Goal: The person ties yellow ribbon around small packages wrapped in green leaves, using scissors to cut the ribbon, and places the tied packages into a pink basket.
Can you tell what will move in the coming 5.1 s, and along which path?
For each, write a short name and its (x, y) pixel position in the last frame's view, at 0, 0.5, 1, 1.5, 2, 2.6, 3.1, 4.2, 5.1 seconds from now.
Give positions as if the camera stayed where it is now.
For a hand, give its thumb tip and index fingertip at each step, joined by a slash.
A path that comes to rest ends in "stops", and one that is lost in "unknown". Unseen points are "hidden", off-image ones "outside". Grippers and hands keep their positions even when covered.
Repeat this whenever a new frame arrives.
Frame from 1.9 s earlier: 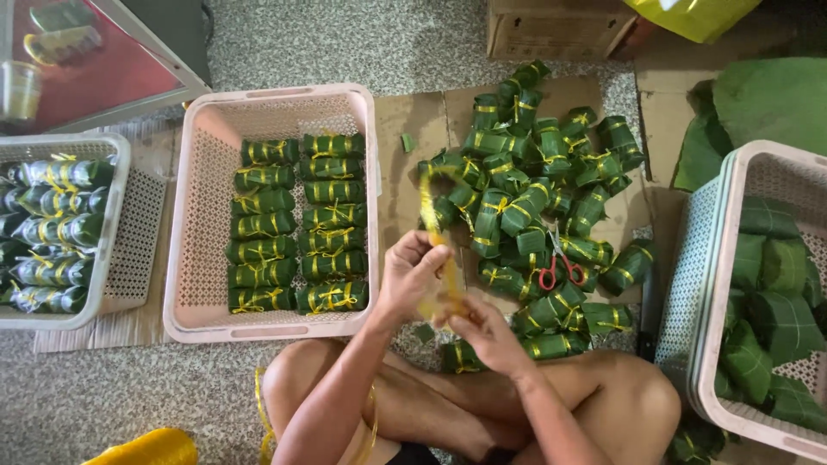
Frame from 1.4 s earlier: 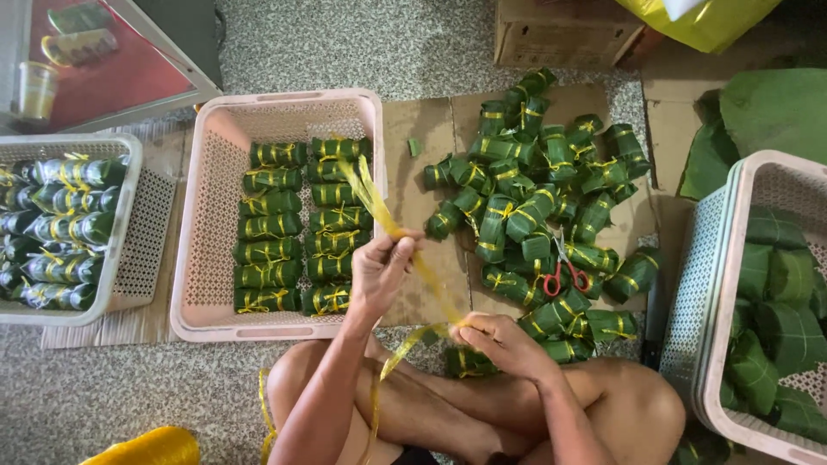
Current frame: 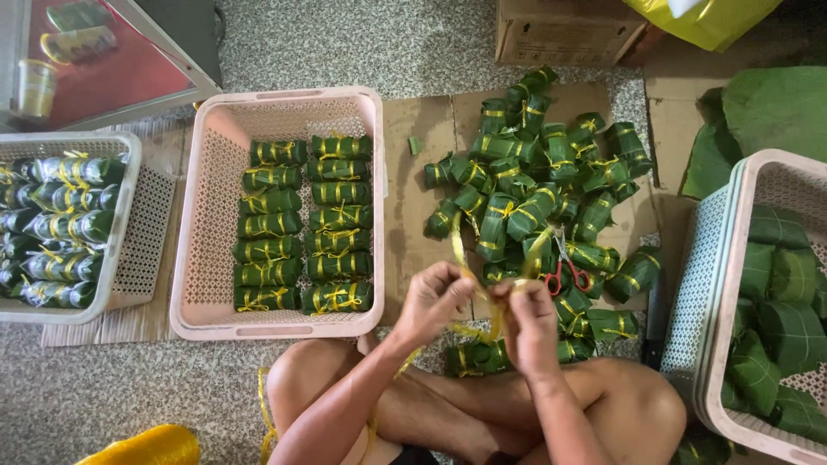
yellow ribbon strand: (488, 297) (378, 296) (155, 393) (500, 268) (553, 331) (495, 383) (489, 392) stops
green leaf-wrapped package: (476, 358) (476, 358) (476, 358) (476, 358) (497, 358) (477, 300) (507, 322) (505, 329) (506, 331)
left hand: (471, 279)/(470, 281) (172, 234)/(168, 223) (54, 259)/(62, 241) (494, 254)/(495, 244) (500, 375)/(479, 342) (465, 305)/(468, 274) (493, 342)/(500, 301) (491, 353)/(500, 313) (508, 363)/(504, 327)
right hand: (510, 294)/(508, 291) (819, 411)/(808, 432) (786, 412)/(773, 412) (505, 284)/(487, 293) (571, 272)/(549, 276) (516, 288)/(496, 279) (544, 302)/(502, 280) (527, 300)/(495, 298) (528, 304)/(487, 308)

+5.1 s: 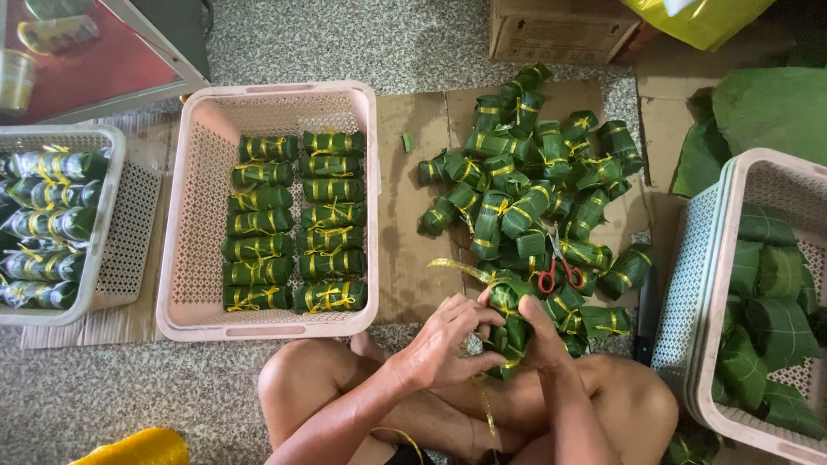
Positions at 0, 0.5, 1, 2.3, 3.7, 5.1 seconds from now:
green leaf-wrapped package: (508, 325) (508, 315) (502, 312) (494, 313) (480, 328) (508, 309)
left hand: (506, 358)/(502, 323) (493, 338)/(497, 340) (495, 342)/(494, 340) (485, 320)/(480, 289) (477, 319)/(484, 300) (489, 335)/(472, 291)
right hand: (526, 299)/(484, 304) (519, 314)/(492, 278) (486, 325)/(492, 299) (511, 297)/(517, 317) (480, 319)/(473, 303) (480, 336)/(491, 293)

